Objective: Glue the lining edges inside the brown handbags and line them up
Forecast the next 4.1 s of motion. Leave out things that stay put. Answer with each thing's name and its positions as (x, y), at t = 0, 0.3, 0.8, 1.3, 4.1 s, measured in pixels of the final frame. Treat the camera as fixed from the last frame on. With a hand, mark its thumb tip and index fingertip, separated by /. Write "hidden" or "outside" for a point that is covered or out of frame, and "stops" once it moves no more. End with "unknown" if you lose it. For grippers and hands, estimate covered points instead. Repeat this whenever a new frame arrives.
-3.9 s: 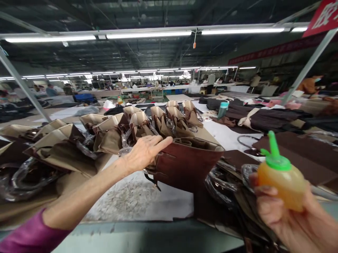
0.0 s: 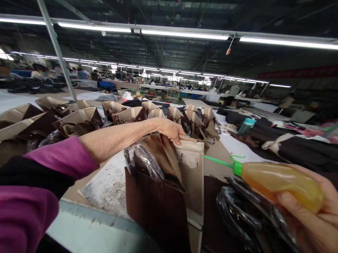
glue squeeze bottle with green nozzle: (275, 184) (264, 182) (250, 179) (244, 188) (209, 206)
brown handbag with tan lining: (165, 193) (161, 184) (161, 186) (161, 188) (144, 176)
left hand: (177, 145)/(180, 147) (179, 145)/(182, 148) (178, 154)/(182, 156) (178, 155)/(182, 157) (153, 164)/(158, 162)

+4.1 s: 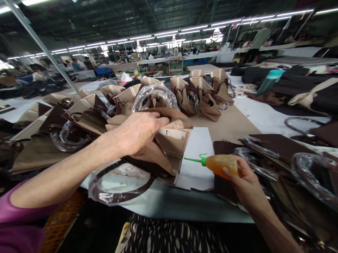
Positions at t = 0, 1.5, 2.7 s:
glue squeeze bottle with green nozzle: (221, 165) (204, 172) (206, 214)
brown handbag with tan lining: (151, 146) (145, 180) (146, 180)
left hand: (157, 134)/(163, 133) (150, 162)/(160, 156) (151, 159)/(160, 155)
right hand: (223, 167)/(225, 158) (203, 173)/(207, 166) (207, 215)/(205, 199)

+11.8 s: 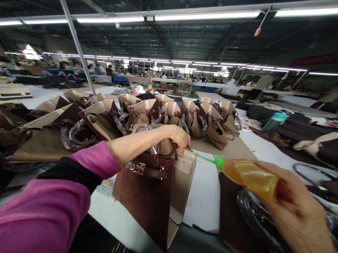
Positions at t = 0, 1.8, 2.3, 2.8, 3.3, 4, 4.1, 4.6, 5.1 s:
glue squeeze bottle with green nozzle: (250, 177) (217, 224) (214, 193) (199, 179) (196, 184) (196, 193) (196, 194) (196, 202) (192, 214)
brown handbag with tan lining: (153, 186) (157, 186) (147, 159) (138, 171) (138, 177) (136, 186) stops
left hand: (182, 158)/(181, 154) (181, 160)/(183, 160) (167, 149)/(167, 149) (162, 165)/(160, 165) (159, 168)/(156, 169) (155, 173)/(154, 175) (155, 174)/(153, 176) (154, 177)/(153, 177) (155, 178)/(153, 178)
right hand: (251, 184)/(253, 166) (219, 229)/(217, 210) (215, 193)/(217, 184) (195, 179)/(202, 173) (195, 184)/(199, 177) (196, 192)/(198, 185) (196, 193)/(198, 186) (196, 199)/(197, 192) (192, 212)/(192, 202)

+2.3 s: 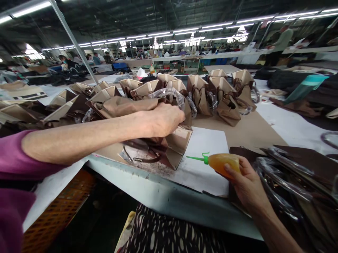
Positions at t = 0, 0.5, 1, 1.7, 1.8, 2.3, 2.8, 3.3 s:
glue squeeze bottle with green nozzle: (223, 164) (207, 153) (205, 158) (205, 165) (205, 166) (205, 173) (201, 182) (202, 190)
brown handbag with tan lining: (153, 137) (146, 148) (147, 154) (146, 161) stops
left hand: (172, 126)/(172, 126) (169, 142)/(167, 142) (166, 145)/(163, 146) (163, 150)/(162, 151) (163, 150)/(162, 152) stops
right hand: (225, 164)/(226, 157) (204, 154)/(211, 148) (203, 158)/(208, 152) (204, 164)/(207, 159) (205, 165)/(207, 160) (205, 170)/(206, 165) (200, 180)/(201, 173) (202, 187)/(203, 179)

